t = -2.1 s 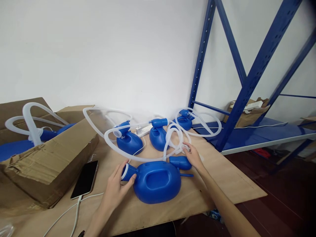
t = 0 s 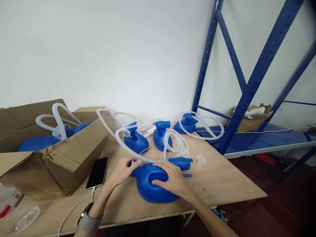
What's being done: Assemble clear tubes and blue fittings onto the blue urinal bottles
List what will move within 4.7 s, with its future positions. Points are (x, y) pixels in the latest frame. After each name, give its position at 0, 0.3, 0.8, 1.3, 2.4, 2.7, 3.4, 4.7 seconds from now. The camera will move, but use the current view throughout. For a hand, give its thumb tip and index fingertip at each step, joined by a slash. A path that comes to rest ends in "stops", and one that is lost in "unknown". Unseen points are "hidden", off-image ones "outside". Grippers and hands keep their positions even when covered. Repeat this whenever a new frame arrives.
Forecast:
blue urinal bottle: (155, 183) (154, 179) (157, 182) (152, 178) (153, 171) stops
blue fitting with handle: (180, 164) (180, 164) (180, 164) (180, 164) (180, 164) (180, 164) (180, 164) (161, 174)
coiled clear tube with plug: (175, 142) (175, 142) (175, 142) (177, 141) (142, 136) (144, 132) (147, 132) (166, 143)
white rim ring: hidden hidden hidden hidden hidden (150, 149) (154, 147) (145, 166)
left hand: (142, 161)/(142, 164) (135, 156)/(145, 158) (140, 160)/(141, 159) (132, 159)/(134, 157) (149, 146)/(154, 145) (151, 141)/(154, 139) (153, 141)/(155, 141) (149, 167)/(139, 172)
right hand: (152, 182)/(152, 165) (150, 183)/(150, 165) (164, 162)/(162, 153) (187, 149)/(185, 146) (155, 152)/(154, 146) (155, 146)/(156, 142) (163, 137)/(162, 140) (164, 184)/(157, 157)

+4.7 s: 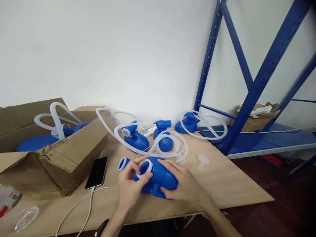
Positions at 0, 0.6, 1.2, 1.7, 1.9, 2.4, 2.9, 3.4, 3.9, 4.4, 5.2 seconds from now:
blue fitting with handle: (160, 176) (160, 191) (162, 183) (203, 172) (197, 172) (193, 168) (199, 172) stops
coiled clear tube with plug: (167, 144) (167, 144) (167, 144) (167, 144) (167, 144) (167, 144) (167, 144) (167, 144) (167, 144) (173, 142) (149, 141)
white rim ring: (144, 169) (145, 188) (148, 176) (192, 165) (185, 168) (184, 164) stops
long looped clear tube: (138, 151) (138, 151) (138, 151) (138, 151) (138, 151) (138, 151) (138, 151) (141, 124) (138, 138) (146, 148) (146, 129)
left hand: (148, 169)/(138, 174) (156, 191)/(152, 163) (155, 184)/(155, 162) (131, 184)/(134, 181) (138, 182)/(136, 173) (116, 176)/(112, 161) (126, 176)/(124, 164) (128, 164)/(129, 155) (147, 161)/(149, 160) (153, 154)/(155, 151) (126, 153)/(129, 152)
right hand: (164, 187)/(157, 158) (158, 204)/(147, 171) (159, 199)/(157, 168) (201, 177)/(197, 161) (197, 176)/(192, 160) (186, 169)/(182, 157) (165, 156)/(160, 152) (157, 131)/(154, 130) (156, 141)/(153, 141) (155, 158)/(151, 151) (154, 164)/(152, 155)

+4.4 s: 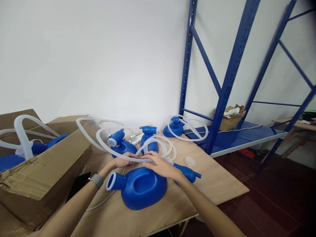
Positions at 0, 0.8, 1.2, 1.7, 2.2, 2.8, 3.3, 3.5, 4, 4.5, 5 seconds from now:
blue urinal bottle: (143, 188) (139, 184) (138, 183) (139, 197) stops
blue fitting with handle: (187, 174) (187, 174) (187, 174) (183, 173) (167, 155) (166, 152) (165, 156) (163, 159) (159, 156) (154, 163) (167, 165)
coiled clear tube with plug: (159, 148) (135, 150) (131, 152) (139, 148) (142, 145) (135, 142) (142, 147) (140, 149) (122, 162) (117, 163) (120, 164)
white rim ring: (171, 170) (171, 170) (171, 170) (173, 170) (184, 151) (183, 149) (183, 154) (179, 158) (175, 153) (170, 163) (183, 162)
long looped clear tube: (128, 159) (128, 139) stops
left hand: (140, 162)/(143, 159) (110, 166)/(115, 164) (108, 159)/(113, 156) (113, 152)/(119, 151) (129, 152)/(128, 148) (142, 155)/(146, 153) (143, 157)/(147, 153) (144, 159)/(145, 158) (144, 154)/(144, 155) (135, 156)/(141, 153) (145, 162)/(141, 163)
right hand: (142, 167)/(139, 160) (142, 173)/(140, 164) (142, 174)/(143, 157) (182, 176)/(182, 162) (163, 167)/(165, 147) (163, 163)/(163, 142) (158, 171)/(164, 160) (157, 171)/(160, 163) (156, 164)/(157, 157) (185, 160)/(158, 149) (172, 169)/(169, 156)

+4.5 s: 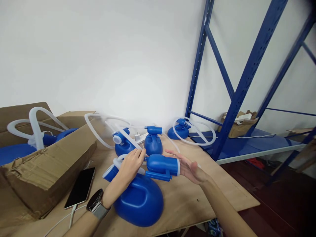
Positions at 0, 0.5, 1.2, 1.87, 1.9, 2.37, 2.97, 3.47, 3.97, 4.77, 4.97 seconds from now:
blue urinal bottle: (139, 200) (139, 200) (139, 200) (139, 200) (139, 200) (139, 200) (139, 200) (139, 200) (139, 200) (146, 194) (145, 193)
blue fitting with handle: (162, 165) (174, 168) (178, 171) (180, 163) (179, 164) (176, 167) (173, 167) (170, 166) (170, 164) (178, 174) (177, 174)
coiled clear tube with plug: (121, 161) (125, 162) (127, 161) (135, 156) (135, 157) (133, 158) (132, 158) (131, 157) (134, 158) (144, 164) (144, 164)
white rim ring: (178, 167) (190, 167) (195, 171) (194, 165) (194, 165) (190, 169) (188, 170) (185, 173) hidden hidden hidden
left hand: (140, 155)/(145, 152) (149, 162)/(145, 163) (158, 168)/(152, 166) (152, 156)/(151, 155) (151, 156)/(148, 158) (152, 161)/(155, 164) (153, 159)/(149, 171) (155, 158)/(149, 168) (157, 161)/(149, 168) (151, 176)/(149, 175) (141, 182)/(138, 172)
right hand: (194, 166)/(164, 151) (178, 173)/(174, 159) (180, 180)/(178, 165) (179, 168)/(178, 156) (179, 169)/(178, 156) (176, 171)/(175, 159) (173, 173)/(173, 160) (169, 176)/(170, 163) (172, 173)/(167, 167) (179, 177)/(177, 164) (185, 169)/(181, 161)

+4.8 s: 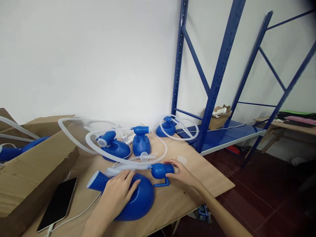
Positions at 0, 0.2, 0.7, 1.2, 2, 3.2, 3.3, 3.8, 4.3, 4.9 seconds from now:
blue urinal bottle: (131, 197) (129, 196) (127, 192) (126, 203) stops
blue fitting with handle: (162, 171) (162, 171) (162, 171) (162, 171) (162, 171) (146, 162) (138, 165) (135, 171) (138, 167) (141, 167)
coiled clear tube with plug: (127, 167) (127, 167) (127, 167) (127, 167) (127, 167) (134, 144) (129, 146) (133, 148) (150, 139) (148, 144)
translucent cap with strap: (182, 160) (182, 160) (184, 150) (123, 189) (124, 196) (125, 185) (122, 183) (120, 187) (126, 179) (135, 175)
white rim ring: hidden hidden (175, 171) hidden hidden (145, 168) (136, 174) (129, 180) hidden hidden
left hand: (137, 177)/(135, 177) (127, 185)/(124, 175) (128, 191)/(120, 176) (117, 209)/(119, 193) (131, 208)/(129, 182) (132, 190)/(122, 170) (132, 186)/(121, 164) (131, 181)/(121, 164) (121, 169)/(127, 166) (135, 170)/(136, 181)
right hand: (165, 173)/(164, 161) (172, 165)/(169, 157) (186, 148)/(184, 144) (121, 195)/(120, 176) (137, 189)/(127, 177) (151, 152)/(144, 156) (144, 156)/(137, 163) (139, 164)/(133, 163) (141, 165)/(142, 152) (144, 166)/(144, 153)

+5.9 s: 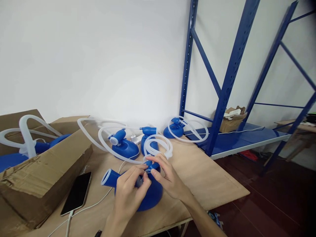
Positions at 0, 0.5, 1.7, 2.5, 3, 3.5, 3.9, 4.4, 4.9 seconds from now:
blue urinal bottle: (143, 194) (143, 194) (143, 194) (143, 194) (143, 194) (143, 194) (143, 194) (123, 191) (123, 187)
blue fitting with handle: (152, 168) (152, 173) (155, 179) (181, 170) (204, 196) (189, 186) (181, 173) (164, 174) (164, 174)
coiled clear tube with plug: (158, 147) (160, 148) (176, 157) (172, 153) (160, 149) (153, 153) (144, 153) (120, 156) (124, 157)
translucent cap with strap: (147, 172) (141, 178) (139, 181) (161, 180) (173, 180) stops
left hand: (144, 171)/(148, 176) (147, 170)/(150, 169) (153, 188)/(149, 169) (183, 169)/(178, 156) (156, 151)/(151, 156) (141, 142)/(136, 144) (119, 144)/(116, 145) (93, 151)/(93, 154) (104, 165)/(106, 165)

